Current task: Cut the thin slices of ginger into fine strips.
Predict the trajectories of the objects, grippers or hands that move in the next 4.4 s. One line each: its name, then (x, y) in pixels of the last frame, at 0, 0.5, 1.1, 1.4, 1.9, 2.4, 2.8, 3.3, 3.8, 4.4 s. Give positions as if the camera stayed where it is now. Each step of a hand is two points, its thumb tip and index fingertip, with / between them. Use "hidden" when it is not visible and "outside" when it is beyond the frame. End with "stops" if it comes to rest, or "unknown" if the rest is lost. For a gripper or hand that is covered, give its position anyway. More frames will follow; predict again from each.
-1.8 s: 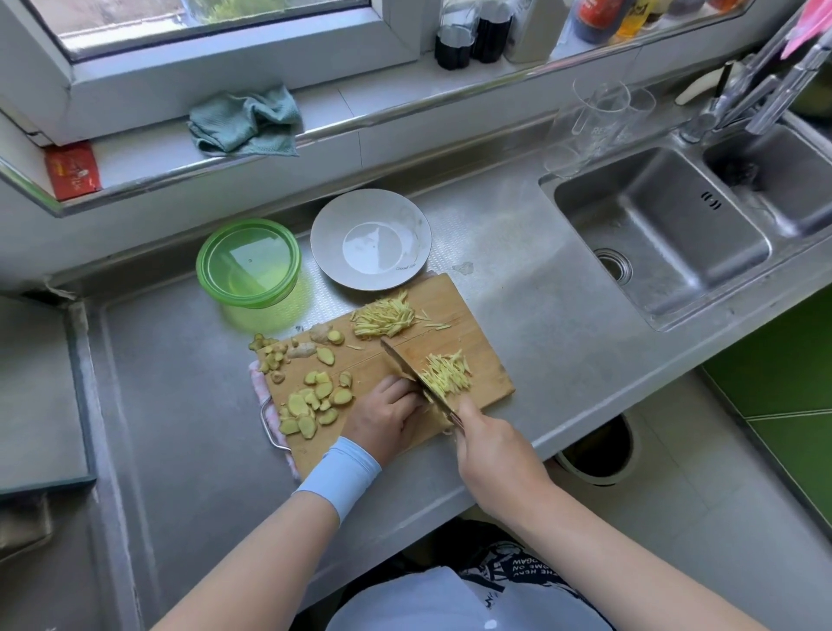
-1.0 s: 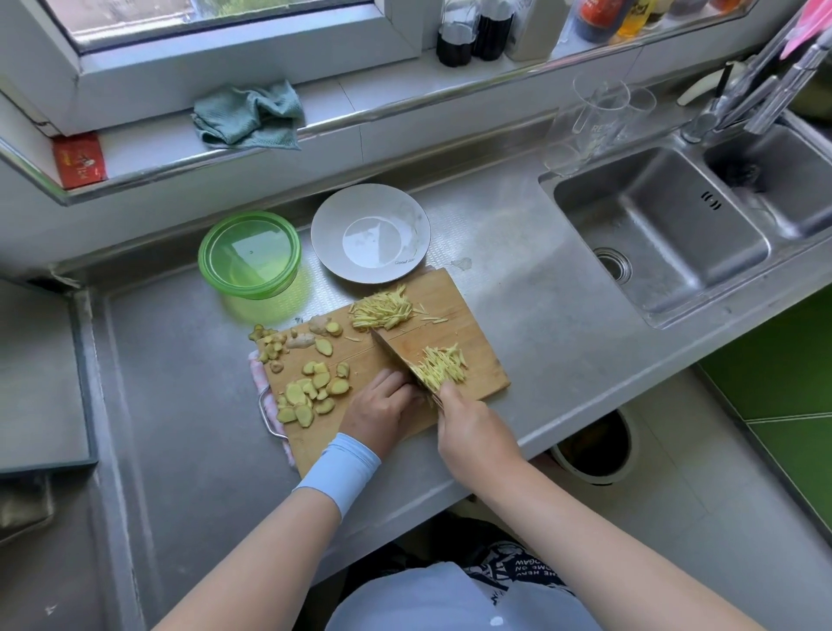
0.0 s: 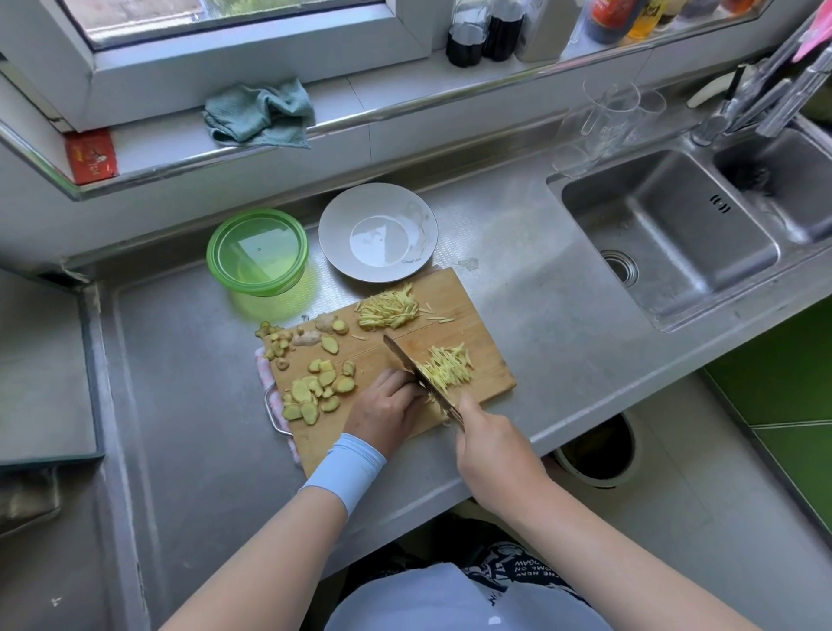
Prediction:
cleaver with dark handle: (426, 381) (423, 378) (420, 377) (424, 385) (418, 381) (414, 378) (411, 377) (414, 381) (419, 389) (410, 378)
right hand: (465, 422)/(461, 418) (462, 421)/(459, 416) (460, 423)/(454, 402) (466, 429)/(458, 398) (460, 427)/(452, 404) (453, 423)/(450, 415) (451, 422)/(447, 415) (457, 426)/(448, 408) (464, 436)/(455, 401) (452, 422)/(446, 405)

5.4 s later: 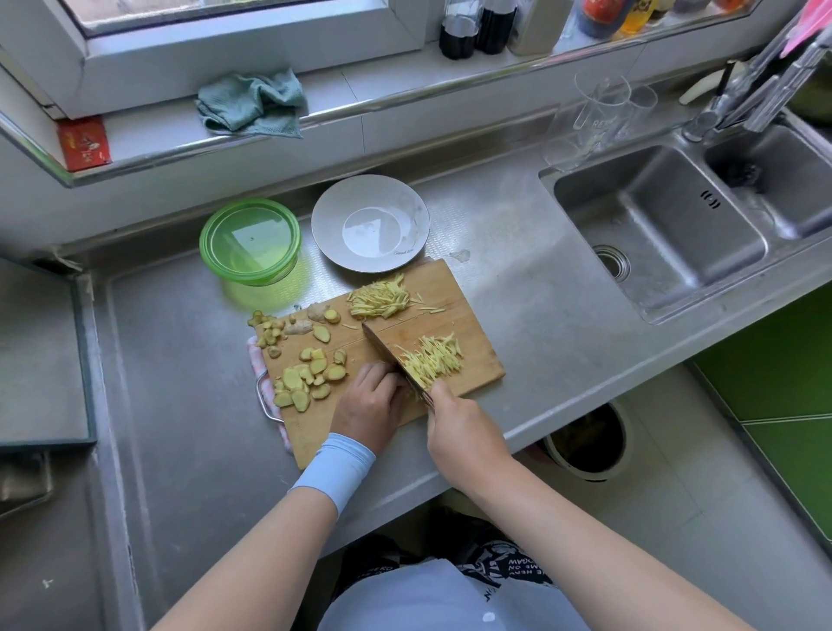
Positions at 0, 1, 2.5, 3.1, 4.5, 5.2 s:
right hand: (440, 413)/(435, 399) (449, 421)/(443, 380) (445, 418)/(439, 397) (440, 415)/(434, 395) (447, 432)/(439, 401) (439, 422)/(431, 405)

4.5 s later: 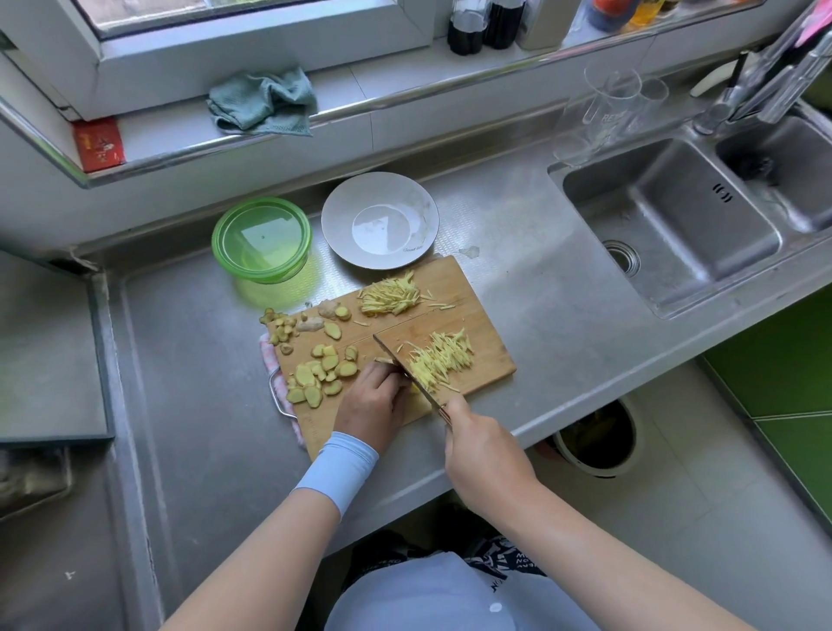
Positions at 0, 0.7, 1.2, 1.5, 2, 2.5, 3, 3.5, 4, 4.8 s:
left hand: (400, 382)/(401, 383) (400, 382)/(400, 384) (399, 382)/(399, 384) (398, 383)/(398, 388) (398, 384)/(397, 388) (398, 385)/(399, 386) (394, 391)/(396, 386) (389, 389)/(392, 387) (393, 384)/(392, 388) (384, 397)/(394, 390)
right hand: (459, 429)/(450, 398) (451, 418)/(443, 402) (454, 425)/(446, 400) (447, 420)/(442, 411) (446, 419)/(441, 409) (448, 422)/(441, 401) (450, 426)/(444, 399) (452, 431)/(444, 398) (453, 436)/(445, 416) (449, 435)/(442, 418)

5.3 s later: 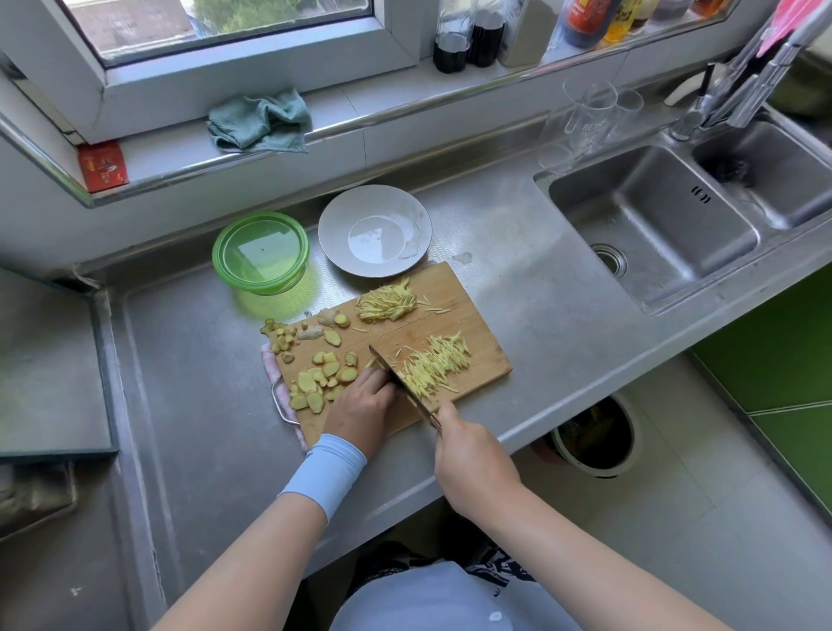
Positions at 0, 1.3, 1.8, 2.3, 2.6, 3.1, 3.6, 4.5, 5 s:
cleaver with dark handle: (406, 388) (397, 382) (393, 378) (390, 375) (395, 382) (391, 376) (396, 381) (413, 350) (444, 314)
left hand: (386, 397)/(395, 389) (389, 397)/(391, 394) (387, 395)/(388, 394) (386, 399)/(387, 394) (386, 392)/(386, 394) (388, 390)/(387, 396) (390, 390)/(386, 398) (364, 385)/(366, 367) (415, 377)/(438, 338)
right hand: (447, 434)/(441, 420) (438, 426)/(433, 412) (435, 426)/(431, 419) (428, 423)/(427, 419) (437, 429)/(431, 420) (428, 425)/(426, 419) (433, 430)/(430, 423) (439, 381)/(445, 394) (463, 339)/(467, 345)

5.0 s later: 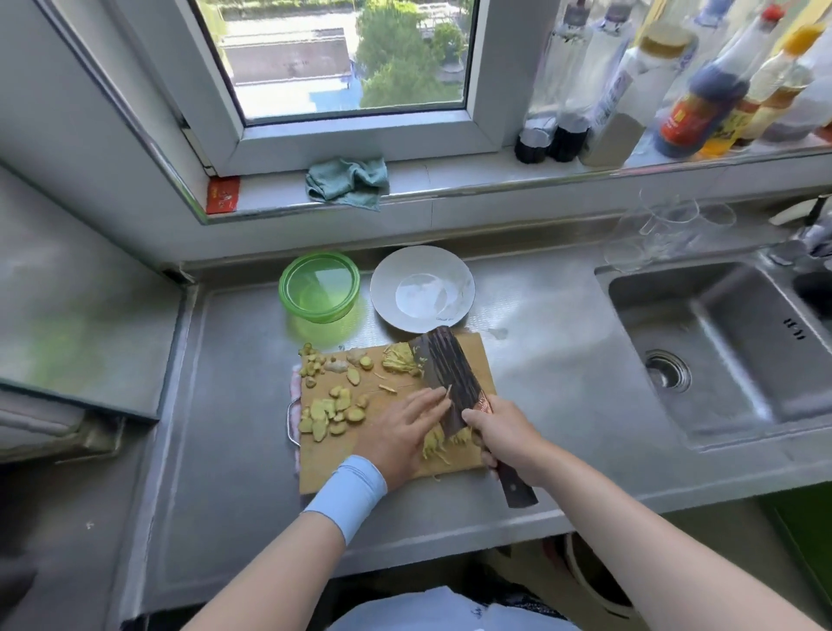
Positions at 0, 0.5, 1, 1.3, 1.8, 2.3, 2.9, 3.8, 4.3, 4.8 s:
cleaver with dark handle: (454, 385) (454, 369) (439, 368) (439, 370) (432, 381) (432, 438) (435, 394) (424, 375) (426, 371) (449, 373)
pile of fine ginger strips: (439, 442) (439, 442) (439, 442) (439, 442) (439, 442) (446, 412) (448, 370) (448, 367) (448, 368) (428, 399)
left hand: (415, 435)/(446, 404) (389, 436)/(411, 411) (415, 435)/(411, 431) (416, 440)/(408, 438) (387, 423)/(395, 420) (337, 417)/(344, 406) (356, 416)/(358, 396) (334, 389)/(342, 378) (388, 414)/(390, 406) (375, 370)/(377, 348)
right hand: (466, 414)/(468, 421) (476, 394)/(479, 397) (460, 395)/(461, 401) (458, 400)/(464, 406) (458, 410)/(458, 415) (474, 444)/(492, 445) (471, 405)/(485, 411) (446, 395)/(456, 408) (452, 392)/(469, 409) (485, 371)/(502, 392)

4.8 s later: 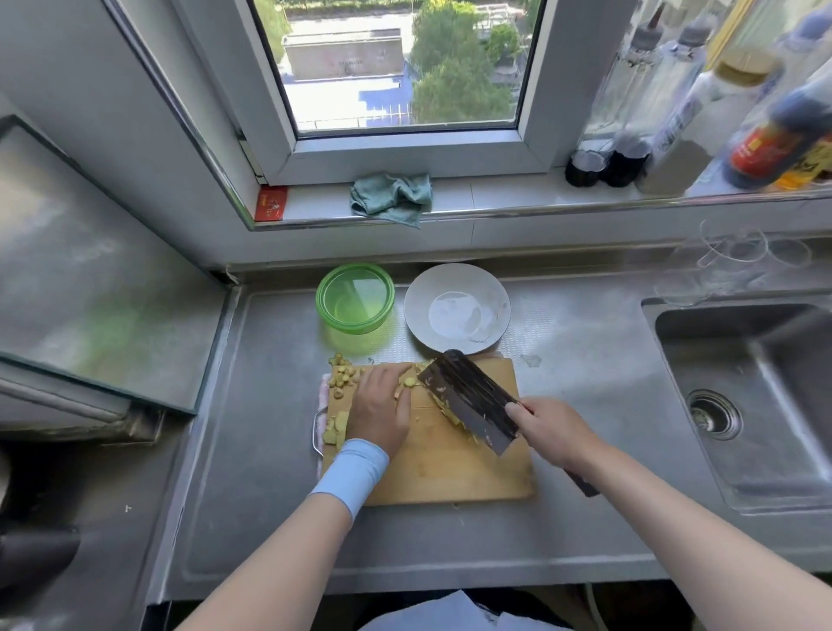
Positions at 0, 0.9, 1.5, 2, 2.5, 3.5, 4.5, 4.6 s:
cleaver with dark handle: (476, 403) (451, 398) (460, 401) stops
small stack of ginger slices: (344, 439) (344, 439) (344, 439) (344, 439) (376, 477) (363, 481) stops
left hand: (401, 391)/(406, 368) (326, 421)/(341, 402) (324, 415)/(322, 412) (312, 416)/(312, 418) (374, 482)/(369, 474) (376, 492)/(373, 481) (335, 414)/(340, 410) (348, 423)/(352, 417)
right hand: (513, 406)/(529, 431) (466, 390)/(465, 368) (367, 423)/(366, 408) (353, 416)/(341, 416) (389, 447)/(388, 443) (377, 439)/(381, 427) (345, 423)/(354, 415) (346, 430)/(357, 429)

